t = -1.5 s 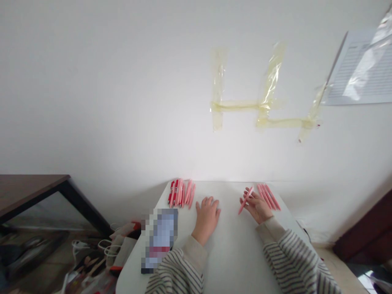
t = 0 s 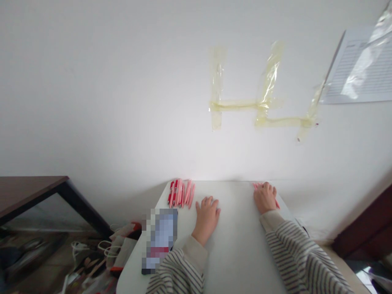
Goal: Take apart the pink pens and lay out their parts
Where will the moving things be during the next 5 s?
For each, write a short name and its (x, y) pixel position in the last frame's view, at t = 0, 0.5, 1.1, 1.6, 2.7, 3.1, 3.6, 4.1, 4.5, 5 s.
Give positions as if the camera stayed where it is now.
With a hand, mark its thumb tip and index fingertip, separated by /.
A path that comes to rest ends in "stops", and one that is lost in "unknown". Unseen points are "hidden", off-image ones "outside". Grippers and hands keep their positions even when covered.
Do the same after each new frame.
pink pen barrel: (192, 196) (192, 196) (192, 196) (192, 196) (203, 198) (215, 199) (227, 205) (227, 200) stops
left hand: (218, 210)/(219, 202) (218, 210)/(219, 202) (218, 210)/(219, 202) (218, 210)/(219, 202) (195, 200)/(197, 200) (208, 202)/(210, 202) (221, 207)/(222, 206) (216, 203)/(217, 201) (210, 202)/(215, 203) (210, 202)/(215, 202)
right hand: (258, 190)/(259, 188) (259, 188)/(261, 188) (249, 191)/(248, 185) (238, 202)/(233, 193) (238, 202)/(234, 194) (237, 202)/(233, 192) (234, 203)/(232, 202) (239, 197)/(237, 198) (238, 199)/(235, 199) (238, 201)/(235, 199)

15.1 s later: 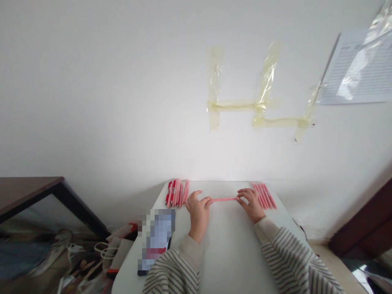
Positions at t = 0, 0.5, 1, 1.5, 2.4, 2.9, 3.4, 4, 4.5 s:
pink pen barrel: (225, 199) (225, 200) (227, 200) (231, 197) (238, 192) stops
pink pen tip with white refill: hidden hidden hidden (217, 199) (218, 196) (218, 196) (215, 195) (206, 197) (205, 197)
left hand: (210, 201)/(211, 199) (211, 201)/(211, 199) (210, 202)/(211, 200) (210, 201)/(210, 201) (208, 201)/(210, 201) (208, 201)/(210, 201) (207, 200)/(208, 201) (204, 203)/(202, 204) (203, 203)/(200, 202)
right hand: (237, 198)/(237, 198) (235, 199)/(235, 195) (237, 197)/(236, 197) (240, 194)/(240, 194) (244, 192)/(244, 191) stops

